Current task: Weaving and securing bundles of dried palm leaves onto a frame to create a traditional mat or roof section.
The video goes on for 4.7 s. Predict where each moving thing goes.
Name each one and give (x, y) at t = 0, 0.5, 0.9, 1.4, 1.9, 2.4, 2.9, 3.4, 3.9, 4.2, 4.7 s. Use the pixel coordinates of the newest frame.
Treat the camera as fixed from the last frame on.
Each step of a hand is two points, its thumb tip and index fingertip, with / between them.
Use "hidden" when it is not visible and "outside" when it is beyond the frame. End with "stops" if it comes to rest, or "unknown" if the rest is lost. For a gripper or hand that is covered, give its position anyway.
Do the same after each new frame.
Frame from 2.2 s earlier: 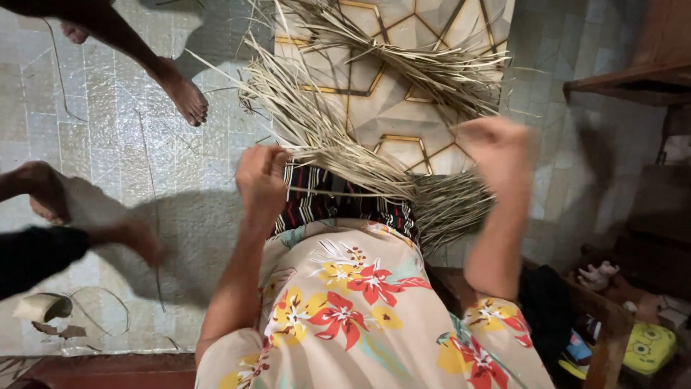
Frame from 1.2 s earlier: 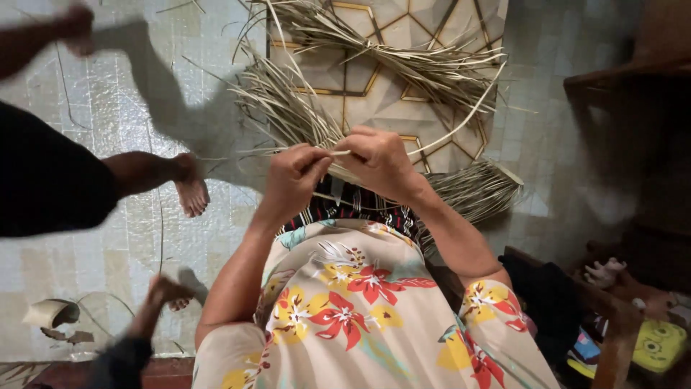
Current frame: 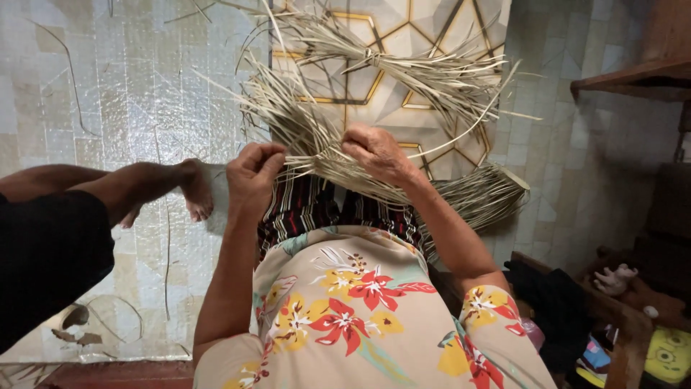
long bundle of dried palm leaves: (362, 178) (364, 180) (367, 182) (366, 183) (366, 184) (366, 184) (368, 185) (368, 186) (380, 185) stops
thin dried palm leaf strip: (329, 153) (323, 154) (323, 152) (324, 153) (323, 158) (330, 155) (314, 161) (312, 165) (311, 173) (312, 176) (317, 177)
left hand: (286, 155)/(286, 151) (297, 148)/(299, 147) (307, 151)/(304, 152) (314, 156)/(310, 153) (314, 160)/(310, 154) (306, 163)/(305, 163) (302, 168)/(301, 168) (301, 170)/(303, 166) (300, 172)/(303, 169) (305, 176)/(305, 173) (307, 174)/(309, 175)
right hand: (341, 146)/(345, 149) (335, 157)/(330, 151) (332, 157)/(326, 150) (330, 159)/(323, 151) (328, 161)/(320, 157) (343, 152)/(338, 147) (321, 162)/(322, 158) (320, 162)/(320, 159) (315, 184)/(324, 183) (315, 186)/(324, 187) (324, 168)/(327, 170)

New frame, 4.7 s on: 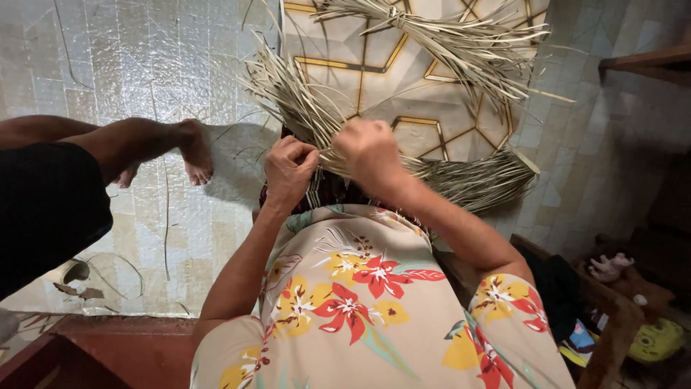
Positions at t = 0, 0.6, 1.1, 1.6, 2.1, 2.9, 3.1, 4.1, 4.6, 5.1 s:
long bundle of dried palm leaves: (394, 169) (374, 173) (377, 171) (399, 169) (399, 168) (388, 170) (384, 171) (375, 172) (393, 168) (393, 168)
thin dried palm leaf strip: (326, 153) (326, 151) (323, 155) (326, 161) (327, 159) (322, 152) (322, 153) (321, 153) (332, 177) (333, 179)
right hand: (334, 144)/(338, 146) (332, 151)/(338, 145) (329, 162)/(336, 154) (331, 168)/(340, 177) (338, 164)/(344, 173) (329, 145)/(324, 148) (325, 147)/(320, 148) (321, 155)/(324, 151) (332, 173)/(332, 169) (333, 167)/(332, 168)

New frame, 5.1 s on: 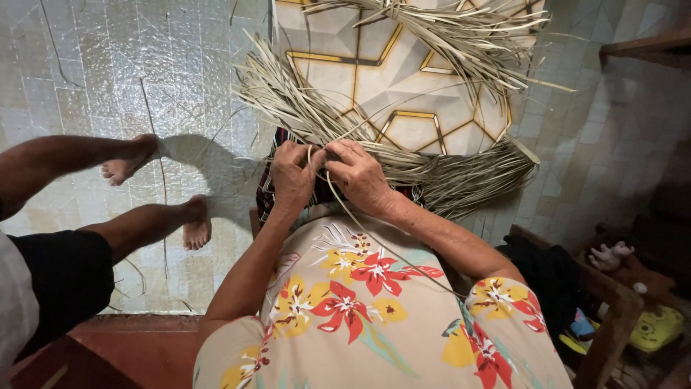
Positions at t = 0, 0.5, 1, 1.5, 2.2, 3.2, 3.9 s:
thin dried palm leaf strip: (328, 177) (327, 159) (326, 166) (326, 161) (322, 151) (327, 154) (327, 146)
right hand: (328, 165)/(326, 166) (331, 155)/(332, 156) (337, 161)/(345, 163) (329, 163)/(329, 162) (325, 145)/(322, 141) (332, 157)/(344, 155) (328, 159)/(338, 165)

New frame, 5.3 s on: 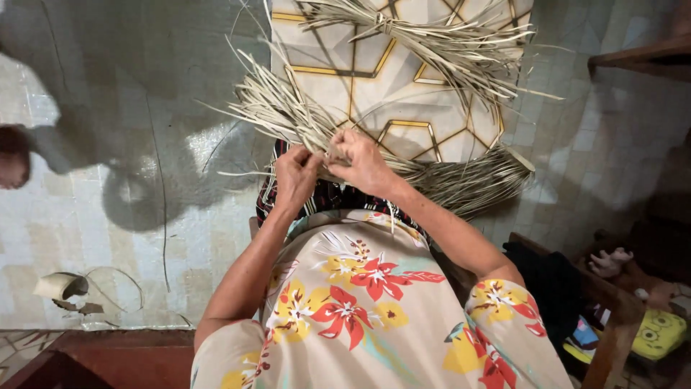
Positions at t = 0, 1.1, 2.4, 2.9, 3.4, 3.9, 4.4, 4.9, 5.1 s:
long bundle of dried palm leaves: (394, 169) (394, 169) (370, 179) (397, 170) (371, 175) (372, 177) (397, 170) (393, 164) (388, 167)
thin dried palm leaf strip: (326, 153) (342, 139) (330, 146) (328, 154) (331, 138) (333, 141) (334, 154) (417, 118) (373, 92)
left hand: (321, 155)/(315, 163) (324, 153)/(318, 160) (325, 155)/(324, 159) (327, 157)/(327, 164) (324, 154)/(321, 158) (330, 144)/(322, 166) (333, 149)/(324, 168) (335, 140)/(329, 155) (338, 141)/(329, 154)
right hand: (327, 171)/(334, 161) (331, 169)/(336, 172) (331, 161)/(338, 153) (340, 168)/(351, 164) (333, 152)/(337, 163) (341, 147)/(344, 141) (343, 168)/(346, 158) (531, 140)/(604, 115) (417, 191)/(441, 168)

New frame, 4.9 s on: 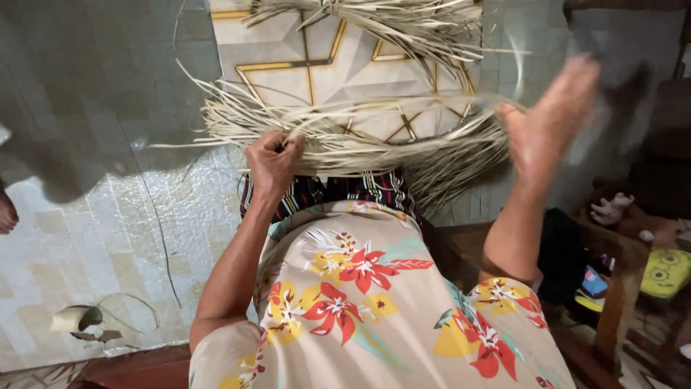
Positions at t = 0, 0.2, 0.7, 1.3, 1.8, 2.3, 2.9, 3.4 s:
long bundle of dried palm leaves: (362, 155) (356, 159) (345, 162) (339, 160) (341, 159) (356, 163) (357, 161) (358, 151)
thin dried palm leaf strip: (378, 104) (327, 84) (302, 67) (279, 155) (284, 155) (283, 161) (287, 162) (330, 126)
left hand: (299, 139)/(295, 155) (300, 140)/(294, 155) (250, 102)/(248, 112) (267, 154)/(267, 156) (277, 156)/(271, 156) (274, 153)/(271, 152) (286, 156)/(281, 152) (284, 145)/(283, 153)
right hand: (495, 108)/(562, 72) (378, 182)/(397, 155) (323, 172)/(326, 172) (320, 159)/(322, 162) (319, 160)/(322, 161) (292, 168)/(291, 165) (294, 150)/(288, 150) (388, 109)/(412, 76)

